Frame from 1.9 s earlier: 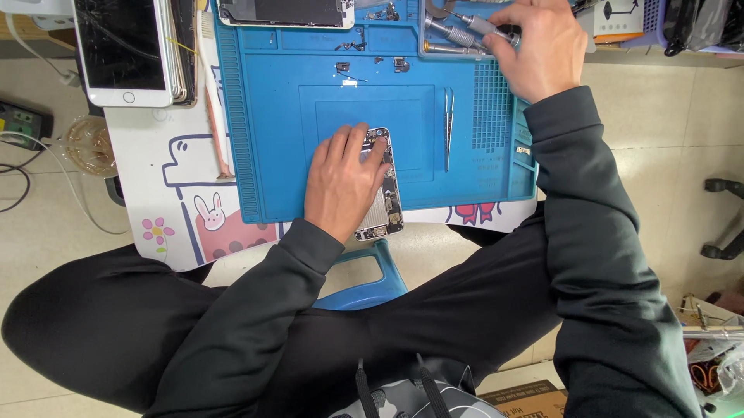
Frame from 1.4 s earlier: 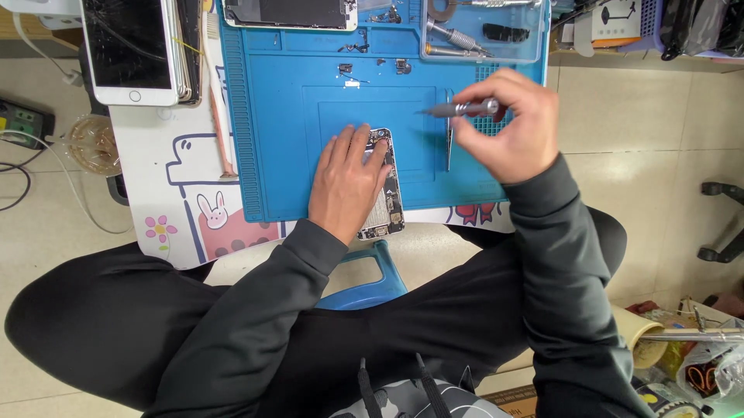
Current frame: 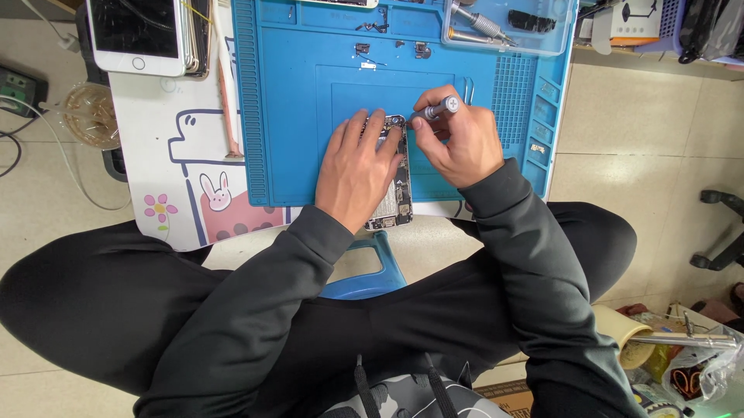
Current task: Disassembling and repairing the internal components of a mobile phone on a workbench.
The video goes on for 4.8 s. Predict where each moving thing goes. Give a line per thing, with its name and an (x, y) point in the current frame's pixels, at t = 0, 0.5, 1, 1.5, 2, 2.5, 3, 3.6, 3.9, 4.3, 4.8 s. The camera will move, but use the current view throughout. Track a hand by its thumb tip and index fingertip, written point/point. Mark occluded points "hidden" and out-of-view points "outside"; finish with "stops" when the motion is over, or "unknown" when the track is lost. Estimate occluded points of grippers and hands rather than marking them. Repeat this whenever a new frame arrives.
gray precision screwdriver: (431, 113) (429, 115) (422, 117) (419, 119) (418, 117) (418, 121) (419, 121) (424, 120) (426, 119) (446, 112) (441, 122)
left hand: (399, 153)/(396, 129) (399, 153)/(396, 130) (399, 154)/(396, 131) (399, 154)/(396, 132) (399, 154)/(396, 130) (399, 154)/(396, 132) (399, 154)/(395, 132) (399, 154)/(395, 132) (398, 155)/(396, 133) (395, 144)/(394, 126) (399, 137)/(394, 138)
right hand: (416, 116)/(420, 108) (412, 118)/(427, 90) (414, 114)/(414, 107) (421, 107)/(415, 99) (419, 114)/(413, 108) (421, 117)/(410, 101) (424, 114)/(413, 92) (413, 125)/(413, 101) (416, 122)/(416, 102) (431, 114)/(445, 86) (423, 124)/(436, 94)

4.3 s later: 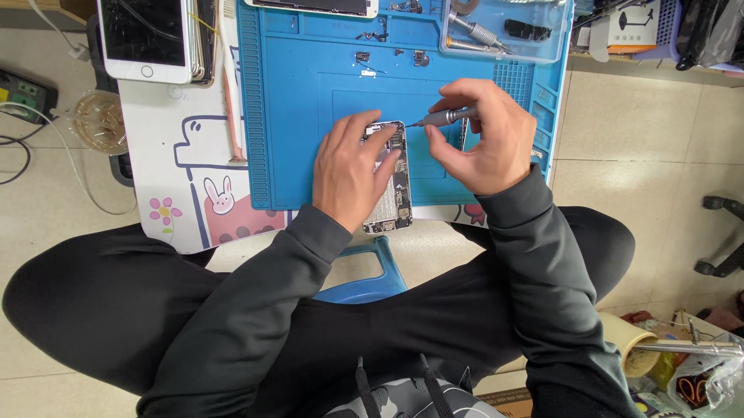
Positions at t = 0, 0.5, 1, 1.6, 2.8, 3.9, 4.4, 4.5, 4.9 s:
gray precision screwdriver: (443, 117) (437, 127) (526, 53) (506, 24) (507, 31) stops
curved metal tweezers: (464, 130) (464, 130) (464, 130) (464, 130) (506, 138) (479, 159) (477, 159) (485, 145) (511, 90)
left hand: (394, 149)/(394, 131) (398, 142)/(393, 143) (392, 143)/(390, 142) (392, 134)/(395, 131) (407, 139)/(407, 136) (410, 144)/(412, 141) (413, 149)/(411, 142) (413, 149)/(407, 135) (401, 159)/(395, 145)
right hand: (429, 120)/(441, 93) (420, 129)/(433, 100) (502, 54)/(538, 45) (503, 19)/(504, 7) (471, 133)/(468, 126) (439, 152)/(438, 155) (438, 151)/(438, 154) (451, 135)/(449, 137) (494, 82)/(494, 78)

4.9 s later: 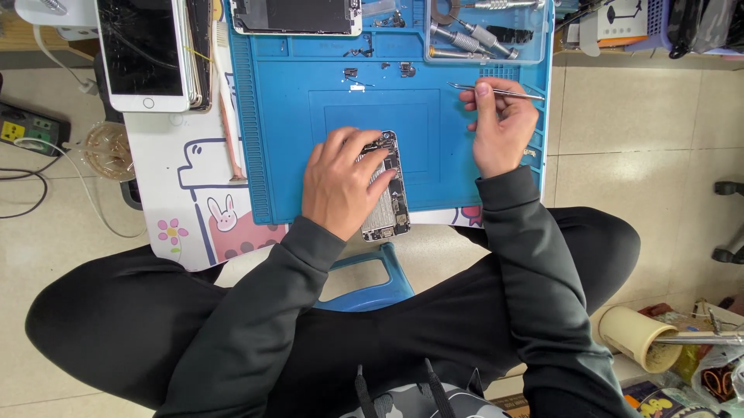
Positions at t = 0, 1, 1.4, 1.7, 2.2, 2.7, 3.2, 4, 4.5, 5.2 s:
curved metal tweezers: (498, 93) (484, 103) (433, 132) (425, 136) (420, 140) (414, 141) (417, 137) (416, 135) (417, 136) (424, 130)
left hand: (391, 168)/(384, 155) (383, 173)/(377, 146) (383, 174)/(377, 145) (383, 174)/(377, 145) (382, 173)/(376, 145) (383, 175)/(381, 139) (382, 176)/(381, 141) stops
right hand: (479, 87)/(479, 83) (461, 96)/(455, 99) (408, 129)/(408, 128) (403, 131)/(407, 132) (399, 135)/(404, 137) (397, 136)/(404, 139) (399, 130)/(403, 135) (397, 130)/(403, 134) (396, 131)/(404, 134) (403, 125)/(409, 131)

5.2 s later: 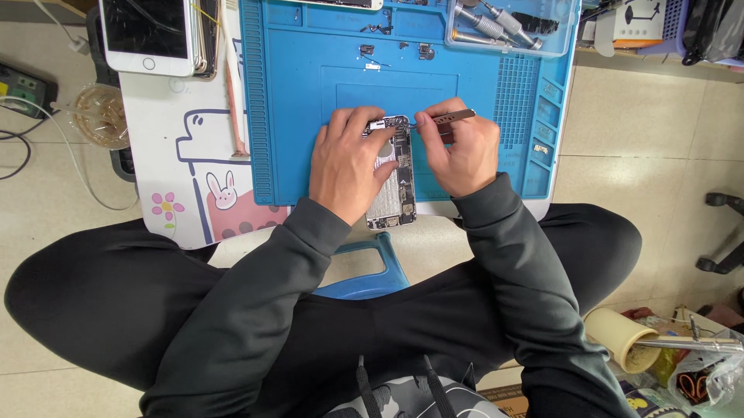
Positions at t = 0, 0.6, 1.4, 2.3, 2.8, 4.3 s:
curved metal tweezers: (442, 118) (440, 118) (513, 69) (513, 70) (495, 80) (503, 70)
right hand: (421, 112)/(425, 119) (417, 110)/(419, 119) (497, 60)/(494, 65) (496, 58)/(495, 63) (479, 71)/(484, 75) (482, 60)/(486, 65)

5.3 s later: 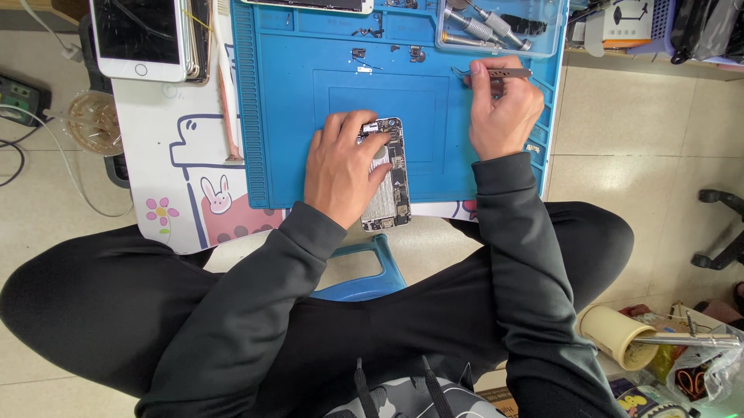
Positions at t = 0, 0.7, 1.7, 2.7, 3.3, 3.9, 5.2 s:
opened phone chassis: (382, 174) (382, 174) (382, 174) (384, 172) (373, 171) (369, 158) (362, 153)
curved metal tweezers: (493, 73) (488, 75) (505, 80) (484, 112) stops
left hand: (383, 163)/(385, 137) (383, 163)/(385, 137) (383, 163)/(384, 137) (366, 144)/(362, 125) (371, 123)/(366, 127) (359, 110)/(354, 109) (374, 196)/(378, 138)
right hand: (473, 63)/(476, 70) (472, 67)/(473, 75) (482, 71)/(487, 70) (458, 141)/(464, 114) (407, 159)/(414, 175) (399, 145)/(408, 156) (397, 159)/(401, 161)

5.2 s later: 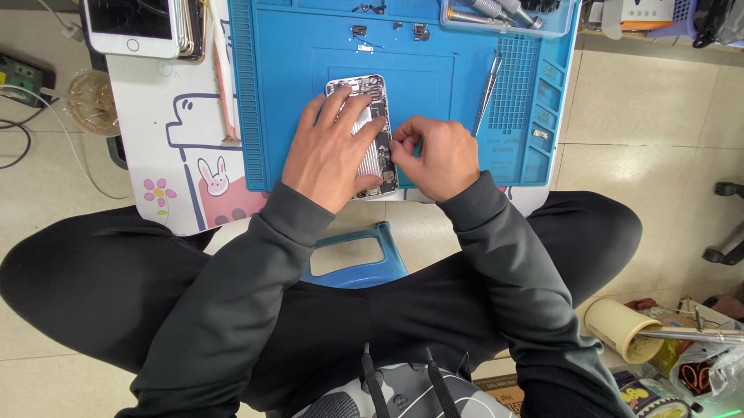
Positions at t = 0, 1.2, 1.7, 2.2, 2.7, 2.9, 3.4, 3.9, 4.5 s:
curved metal tweezers: (487, 94) (508, 77) (408, 107) (405, 107) stops
left hand: (374, 181)/(378, 121) (365, 119)/(360, 101) (371, 120)/(369, 116) (378, 116)/(373, 120) (371, 119)/(370, 117) stops
right hand: (397, 143)/(401, 145) (501, 77)/(504, 68) (408, 105)/(406, 103) stops

